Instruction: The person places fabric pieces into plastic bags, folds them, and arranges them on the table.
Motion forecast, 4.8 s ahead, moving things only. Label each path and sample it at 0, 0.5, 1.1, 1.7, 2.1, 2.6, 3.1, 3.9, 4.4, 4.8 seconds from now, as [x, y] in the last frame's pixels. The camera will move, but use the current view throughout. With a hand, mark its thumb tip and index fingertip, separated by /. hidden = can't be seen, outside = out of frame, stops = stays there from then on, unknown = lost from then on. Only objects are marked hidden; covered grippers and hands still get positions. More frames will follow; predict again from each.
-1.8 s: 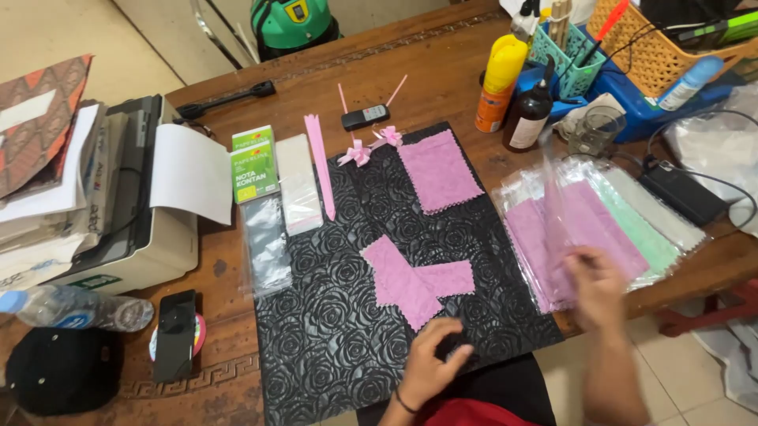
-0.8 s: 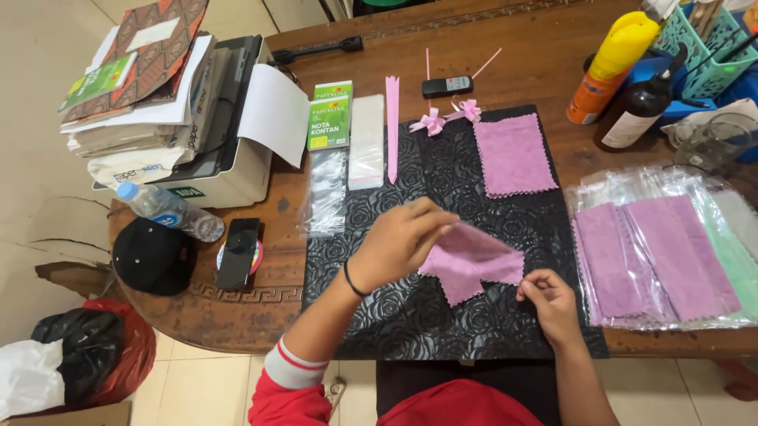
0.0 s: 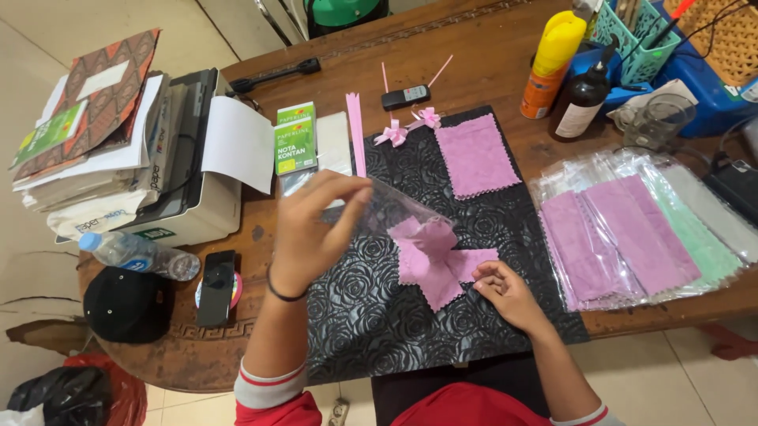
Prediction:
folded pink cloth: [434, 240] [416, 209] stops
clear plastic bag: [400, 213] [359, 214] [442, 278] [455, 350] [450, 345] [279, 225] [299, 217] [294, 219] [294, 208] [294, 204]
left hand: [369, 192]/[376, 185] [279, 185]/[286, 182] [467, 329]/[466, 328] [451, 371]/[462, 328] [427, 346]/[429, 339] [273, 196]/[275, 193] [278, 214]/[284, 216] [322, 227]/[313, 222] [309, 219]/[304, 219] [319, 221]/[313, 217]
right hand: [478, 285]/[478, 268] [482, 265]/[481, 254] [453, 271]/[440, 259] [454, 362]/[455, 380] [470, 334]/[454, 331] [474, 298]/[460, 287] [478, 287]/[467, 278] stops

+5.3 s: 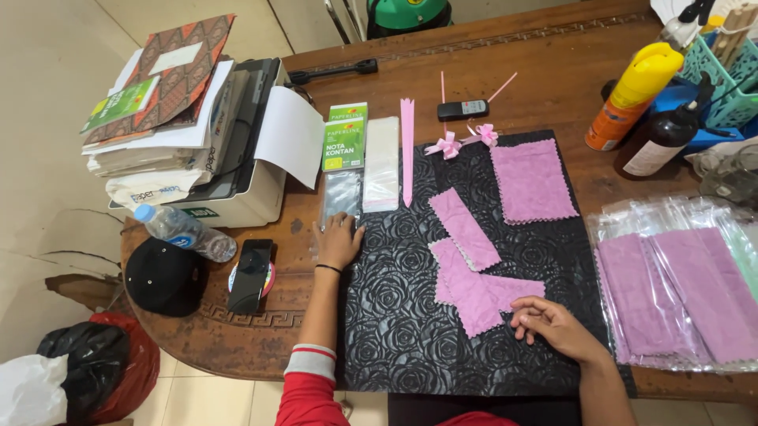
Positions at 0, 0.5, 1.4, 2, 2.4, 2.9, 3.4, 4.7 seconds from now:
folded pink cloth: [712, 295] [712, 295] [703, 283] [572, 282] [516, 294] [474, 290] [464, 276] [415, 261]
clear plastic bag: [707, 284] [707, 284] [700, 275] [563, 277] [530, 288] [480, 278] [490, 269] [429, 276]
left hand: [363, 227]/[353, 219] [361, 228]/[352, 218] [482, 351]/[483, 347] [555, 366]/[537, 332] [512, 296]/[498, 266] [509, 301]/[459, 257] [490, 289]/[441, 243] [385, 295]/[434, 263]
right hand: [520, 317]/[509, 309] [517, 324]/[504, 311] [722, 323]/[736, 313] [626, 331]/[621, 310] [548, 317]/[538, 253] [508, 262]/[501, 254] [540, 215]/[535, 213] [418, 263]/[404, 255]

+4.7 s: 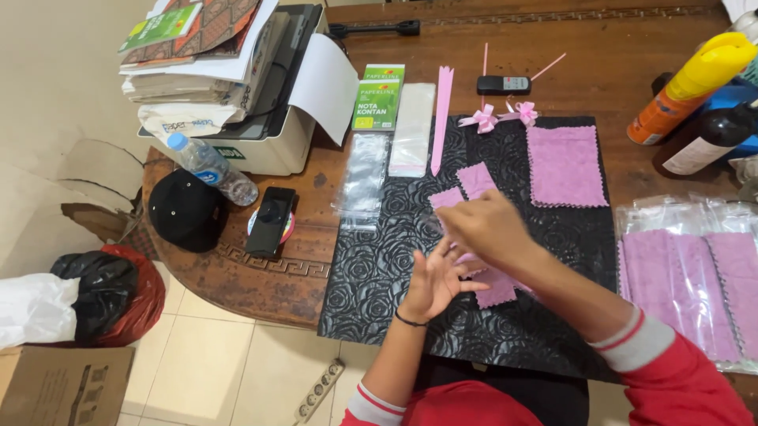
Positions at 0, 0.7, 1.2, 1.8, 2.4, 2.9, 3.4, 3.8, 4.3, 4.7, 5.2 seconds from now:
clear plastic bag: [462, 237] [493, 258] [455, 226] [374, 202] [364, 189] [369, 166] [370, 161] [375, 171] stops
left hand: [412, 251]/[462, 229] [455, 247]/[460, 240] [451, 243]/[455, 245] [368, 172]/[361, 153] [356, 175]/[342, 162] [389, 188]/[379, 180] [381, 181]/[379, 175] [371, 186]/[375, 177] [372, 187]/[376, 178] [372, 187]/[374, 176] [462, 267]/[466, 255]
right hand: [450, 225]/[437, 214] [446, 212]/[438, 208] [439, 188]/[431, 180] [444, 247]/[436, 240] [465, 234]/[457, 231] [466, 236]/[458, 233] [466, 237]/[458, 233] [467, 238]/[459, 234] [467, 239]/[460, 236] [469, 240]/[463, 237] [636, 279]/[639, 260]

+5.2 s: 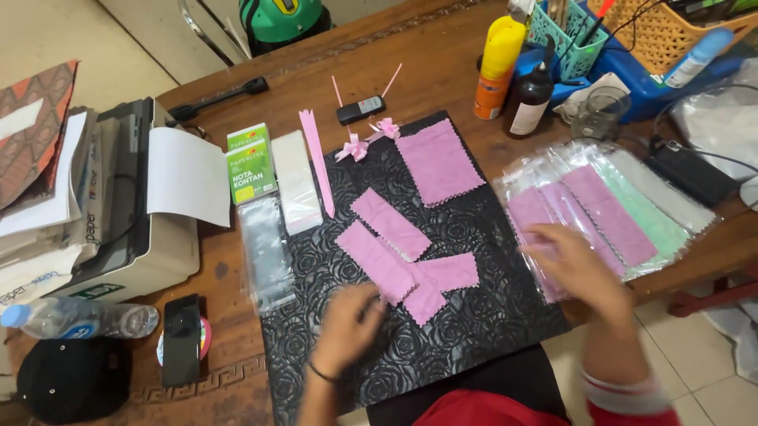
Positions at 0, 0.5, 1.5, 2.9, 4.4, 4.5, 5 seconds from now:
folded pink cloth: [573, 227] [576, 227] [449, 273] [400, 254] stops
clear plastic bag: [568, 219] [572, 220] [454, 261] [467, 415] [287, 275] [251, 278] [244, 279]
left hand: [381, 305]/[381, 292] [464, 334]/[467, 332] [446, 296]/[438, 294] [366, 396]/[369, 309] [289, 286]/[272, 263] [267, 273]/[259, 260] [273, 267]/[260, 265]
right hand: [523, 250]/[521, 230] [590, 252]/[590, 247] [483, 262]/[464, 232] outside [413, 267]/[405, 254] [415, 266]/[405, 259] [415, 263]/[407, 261]

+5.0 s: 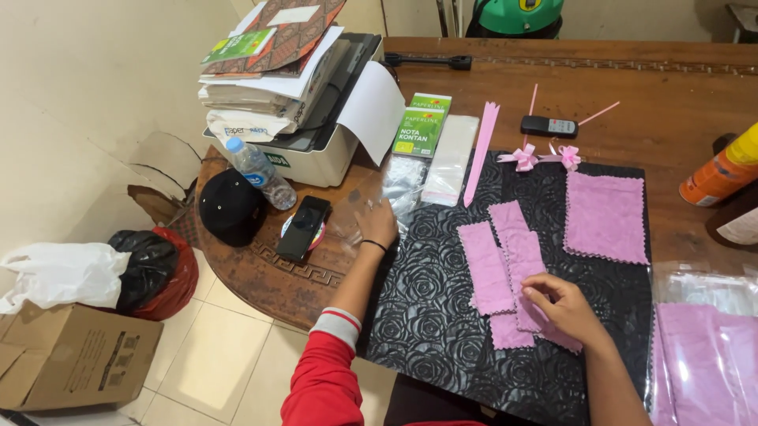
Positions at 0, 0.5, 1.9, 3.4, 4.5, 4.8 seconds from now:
clear plastic bag: [367, 213] [382, 212] [397, 198] [400, 192] [407, 181] [411, 178]
left hand: [394, 217]/[386, 209] [405, 216]/[401, 209] [417, 214]/[414, 207] [422, 202]/[399, 195] [427, 190]/[407, 189] [430, 191]/[409, 184]

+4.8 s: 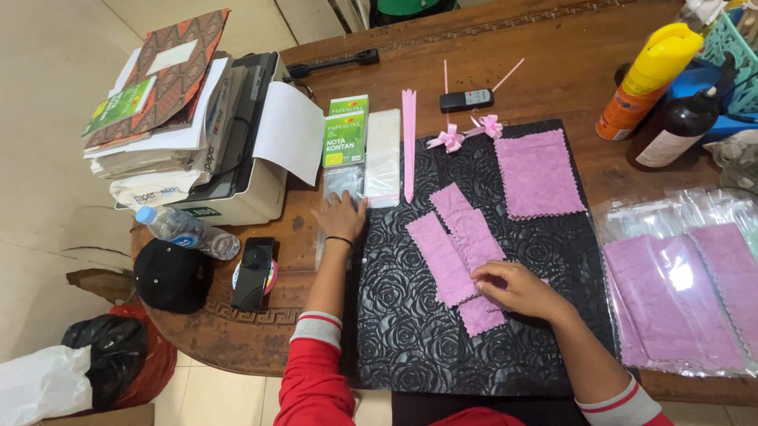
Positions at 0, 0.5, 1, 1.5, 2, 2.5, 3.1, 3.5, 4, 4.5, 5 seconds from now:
clear plastic bag: [342, 193] [344, 191] [341, 190] [343, 220] stops
pink cloth in clear plastic bag: [672, 298] [672, 298] [672, 298] [672, 298] [672, 298] [672, 298] [672, 298] [675, 292] [649, 289] [516, 288] [461, 286]
left hand: [368, 198]/[347, 196] [370, 197]/[350, 197] [371, 186]/[354, 179] [372, 182]/[356, 179] [374, 177]/[355, 175] [371, 176]/[353, 173] [478, 318]/[471, 291] [506, 358]/[499, 321] [503, 355]/[496, 331] [489, 332]/[459, 273] [467, 300]/[457, 280]
right hand: [479, 284]/[470, 280] [480, 283]/[470, 279] [481, 284]/[471, 279] [481, 282]/[472, 278] [480, 283]/[472, 278] [481, 284]/[474, 279] [639, 307]/[643, 284] [682, 344]/[698, 328] [690, 329]/[687, 309] [540, 292]/[527, 264] [451, 265]/[449, 259]

